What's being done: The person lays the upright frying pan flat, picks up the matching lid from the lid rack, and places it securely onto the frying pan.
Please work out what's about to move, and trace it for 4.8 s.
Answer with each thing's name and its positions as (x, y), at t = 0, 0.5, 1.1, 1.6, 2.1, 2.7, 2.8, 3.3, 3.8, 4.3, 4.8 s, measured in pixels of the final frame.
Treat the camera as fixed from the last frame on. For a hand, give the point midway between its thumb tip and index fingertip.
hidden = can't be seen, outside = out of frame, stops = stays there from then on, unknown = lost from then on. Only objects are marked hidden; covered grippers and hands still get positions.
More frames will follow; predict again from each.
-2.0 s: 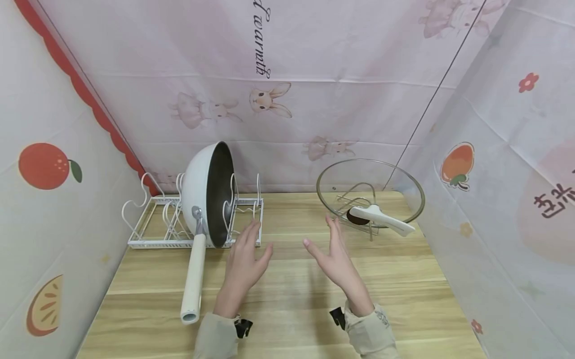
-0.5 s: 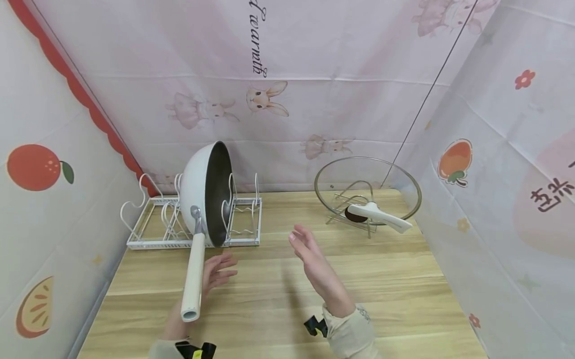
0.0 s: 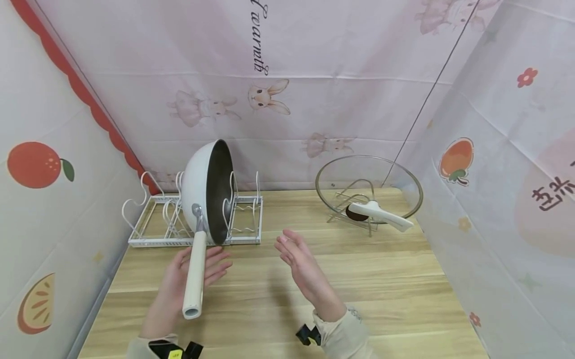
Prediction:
left hand: (204, 246) (195, 237) (186, 233) (189, 228) (206, 232) (209, 232) (209, 232) (207, 233) (208, 232) (210, 235) (212, 242)
right hand: (279, 236) (264, 241) (241, 243) (216, 260) (191, 267) (176, 268) (176, 269) (173, 269) (176, 270) stops

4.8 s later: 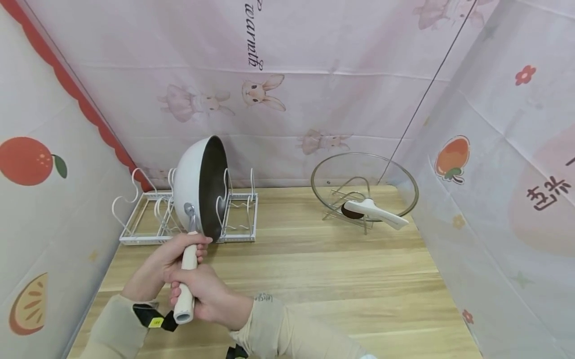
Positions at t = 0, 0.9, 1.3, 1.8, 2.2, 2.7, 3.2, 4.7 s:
white frying pan with dark interior: (200, 190) (201, 189) (201, 190) (201, 188) (200, 186) (199, 184) (198, 181) (191, 164)
right hand: (166, 275) (172, 282) (172, 283) (173, 282) (173, 281) (172, 281) (170, 283) (168, 286)

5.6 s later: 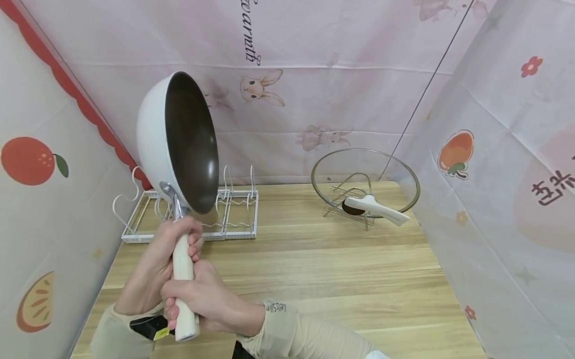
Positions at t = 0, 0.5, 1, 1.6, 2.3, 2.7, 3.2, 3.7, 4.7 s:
white frying pan with dark interior: (179, 146) (182, 139) (188, 140) (194, 142) (197, 143) (199, 144) (200, 146) (199, 147) (202, 156)

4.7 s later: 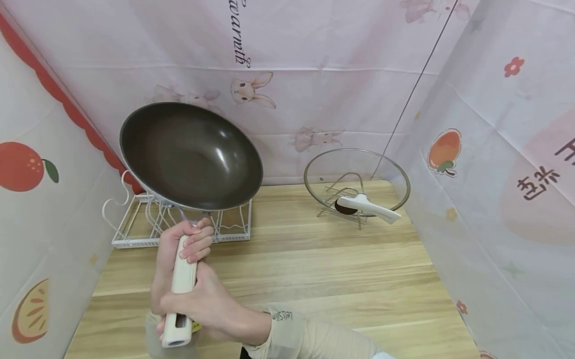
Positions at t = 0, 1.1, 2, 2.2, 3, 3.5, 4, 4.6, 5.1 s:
white frying pan with dark interior: (191, 158) (185, 163) (188, 165) (190, 165) (191, 162) (196, 162) (205, 160) (213, 154) (222, 151)
left hand: (194, 229) (185, 230) (179, 231) (182, 231) (181, 229) (185, 228) (190, 227) (191, 222) (189, 219)
right hand: (159, 292) (174, 298) (238, 198) (251, 175) (258, 151) (266, 157) (271, 155) (280, 153) (291, 154)

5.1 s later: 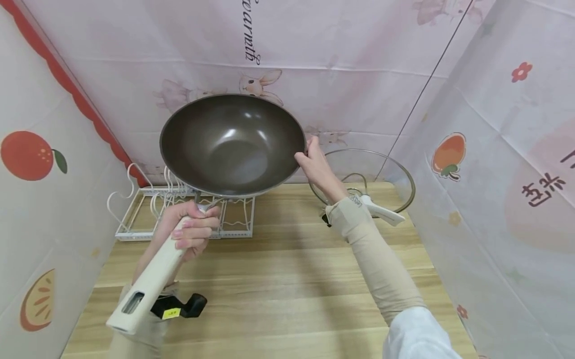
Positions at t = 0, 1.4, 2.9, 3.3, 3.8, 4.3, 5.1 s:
white frying pan with dark interior: (233, 147) (264, 164) (294, 197) (297, 204) (303, 215) (306, 226) (304, 240)
left hand: (201, 214) (208, 223) (227, 249) (228, 252) (234, 262) (237, 270) (237, 284)
right hand: (299, 153) (325, 186) (345, 231) (345, 240) (349, 253) (350, 264) (349, 277)

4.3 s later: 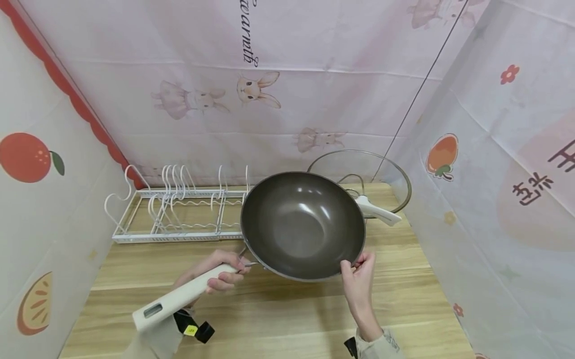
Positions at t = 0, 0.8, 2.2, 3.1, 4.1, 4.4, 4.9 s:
white frying pan with dark interior: (303, 226) (301, 240) (298, 242) stops
left hand: (235, 270) (234, 284) (241, 276) (237, 275) (233, 272) stops
right hand: (346, 263) (345, 276) (336, 268) (329, 278) (339, 265) stops

